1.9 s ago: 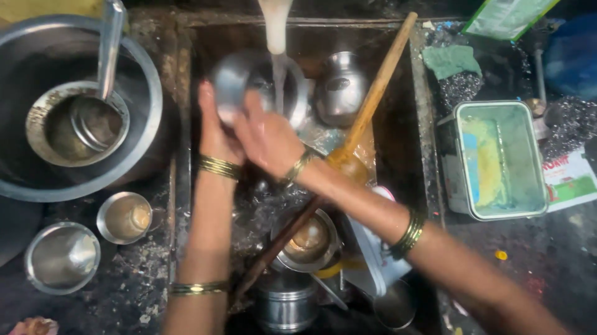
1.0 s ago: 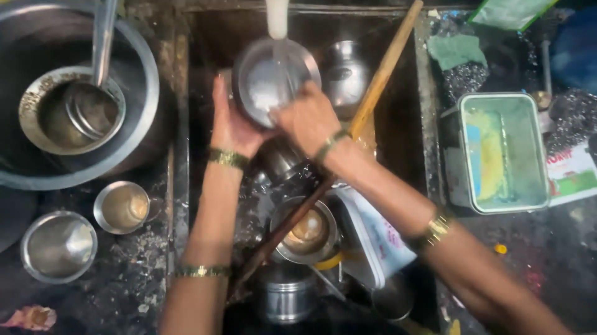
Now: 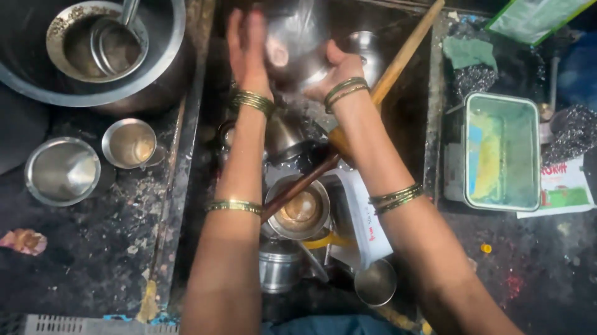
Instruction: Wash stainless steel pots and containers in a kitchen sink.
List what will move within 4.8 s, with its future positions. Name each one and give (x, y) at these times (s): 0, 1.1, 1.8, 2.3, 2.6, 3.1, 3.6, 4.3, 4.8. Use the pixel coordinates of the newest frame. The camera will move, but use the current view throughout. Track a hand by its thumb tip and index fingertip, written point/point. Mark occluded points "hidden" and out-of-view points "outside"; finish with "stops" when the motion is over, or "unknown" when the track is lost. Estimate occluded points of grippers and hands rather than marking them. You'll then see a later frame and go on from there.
small round stainless steel pot: (298, 47) (293, 47) (292, 60) (293, 70) (272, 47) (281, 63) (287, 48) (279, 68) (279, 65)
left hand: (257, 22)/(234, 10) (241, 47)/(258, 39) (240, 60)/(270, 63) (243, 59)/(265, 65) (216, 48)/(258, 46) (225, 68)/(270, 62) (241, 61)/(276, 55) (219, 56)/(255, 47) (223, 55)/(254, 58)
right hand: (327, 39)/(307, 39) (272, 99)/(269, 83) (284, 63)/(286, 65) (289, 94)/(290, 78) (261, 92)/(247, 43) (281, 109)/(273, 99) (288, 100)/(282, 90) (320, 70)/(302, 61) (282, 112)/(255, 95)

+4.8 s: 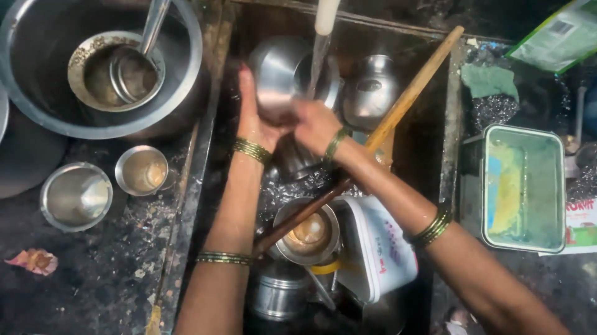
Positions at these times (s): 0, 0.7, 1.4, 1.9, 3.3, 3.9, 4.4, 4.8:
small round stainless steel pot: (293, 80) (296, 80) (277, 92) (317, 88) (292, 107) (286, 105) (290, 81) (304, 86)
left hand: (238, 70)/(268, 71) (226, 82)/(274, 76) (227, 83)/(270, 72) (273, 70)/(287, 68) (294, 59)/(281, 73) (249, 82)/(271, 81) (238, 70)/(258, 62) (253, 74)/(281, 74)
right hand: (294, 126)/(268, 109) (294, 123)/(293, 116) (303, 88)/(301, 87) (349, 80)/(330, 90) (290, 75)/(296, 51) (327, 87)/(306, 94) (267, 99)/(276, 92) (280, 118)/(284, 89)

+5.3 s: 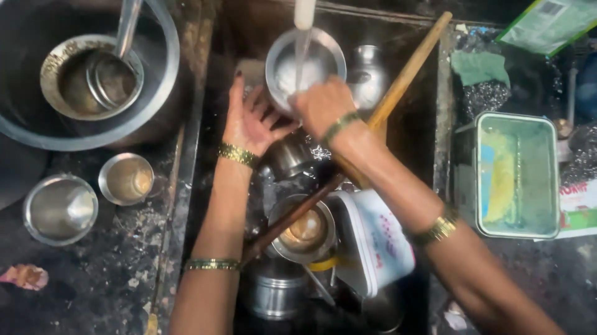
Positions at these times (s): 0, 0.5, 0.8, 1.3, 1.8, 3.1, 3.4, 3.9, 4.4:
small round stainless steel pot: (305, 71) (277, 81) (281, 79) (298, 81) (282, 108) (287, 117) (276, 107) (267, 99) (269, 90)
left hand: (235, 78)/(261, 86) (220, 77)/(260, 67) (220, 75)/(260, 68) (245, 77)/(269, 79) (286, 45)/(284, 77) (271, 58)/(259, 93) (232, 80)/(249, 79) (225, 89)/(251, 88) (212, 78)/(247, 71)
right hand: (308, 116)/(301, 113) (285, 121)/(281, 120) (297, 119)/(283, 104) (331, 69)/(305, 75) (281, 68)/(276, 50) (288, 59)/(287, 78) (304, 86)/(284, 90) (263, 119)/(259, 94) (288, 127)/(277, 125)

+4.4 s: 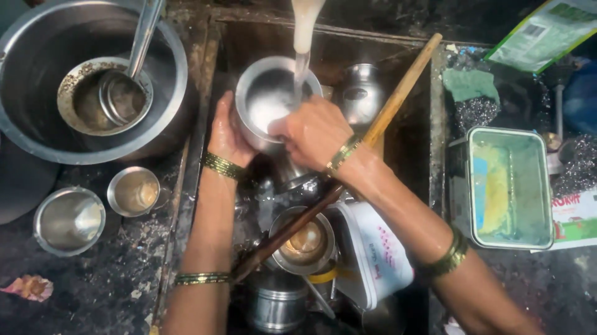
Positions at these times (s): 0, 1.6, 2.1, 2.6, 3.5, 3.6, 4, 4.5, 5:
small round stainless steel pot: (277, 102) (308, 108) (315, 88) (306, 90) (291, 87) (293, 92) (286, 106) (312, 92) (312, 90)
left hand: (224, 91)/(256, 86) (312, 65)/(305, 75) (322, 47)/(317, 42) (318, 59)/(311, 48) (249, 86)/(275, 84) (251, 86)/(278, 85) (237, 100)/(275, 98) (258, 63)/(293, 67) (258, 66)/(290, 65)
right hand: (294, 136)/(284, 134) (385, 28)/(381, 6) unknown

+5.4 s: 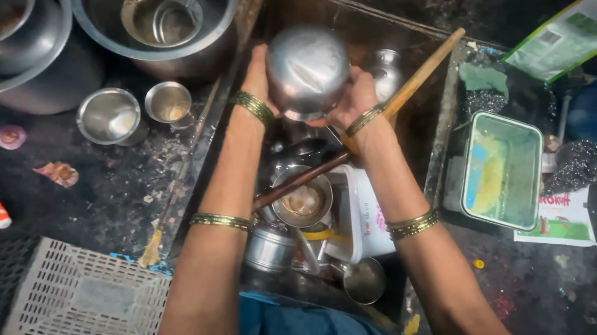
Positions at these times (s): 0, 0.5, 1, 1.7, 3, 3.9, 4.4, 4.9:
small round stainless steel pot: (307, 72) (307, 70) (309, 61) (309, 67) (316, 63) (282, 31) (114, 80) outside
left hand: (260, 42)/(295, 49) (259, 40)/(291, 45) (264, 28)/(293, 36) (263, 38)/(294, 46) (253, 18)/(292, 26) outside outside/(56, 53) outside
right hand: (350, 65)/(318, 66) (347, 63)/(315, 66) (351, 56)/(319, 60) (350, 64)/(317, 67) (364, 68)/(323, 56) (345, 14)/(283, 1) (155, 42)/(98, 41) outside

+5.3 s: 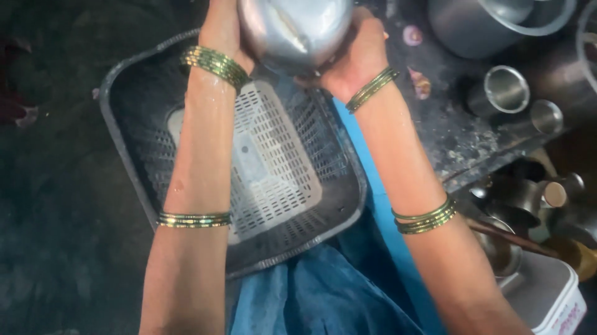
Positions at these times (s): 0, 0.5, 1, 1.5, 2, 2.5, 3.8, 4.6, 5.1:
small round stainless steel pot: (296, 26) (237, 78) (248, 96) (251, 96) (244, 92) (244, 88) (236, 89) stops
left hand: outside (192, 73)/(224, 66) (214, 103)/(236, 97) (220, 117)/(236, 112) (219, 118)/(235, 114) (224, 117)/(238, 116) (234, 111)/(234, 121) (310, 25)/(316, 18) (446, 83)/(460, 52)
right hand: (358, 5)/(313, 4) (282, 67)/(252, 72) (278, 92)/(255, 96) (279, 96)/(259, 99) (276, 98)/(259, 102) (274, 98)/(261, 100) (270, 92)/(268, 97) (322, 15)/(310, 18) (476, 79)/(474, 46)

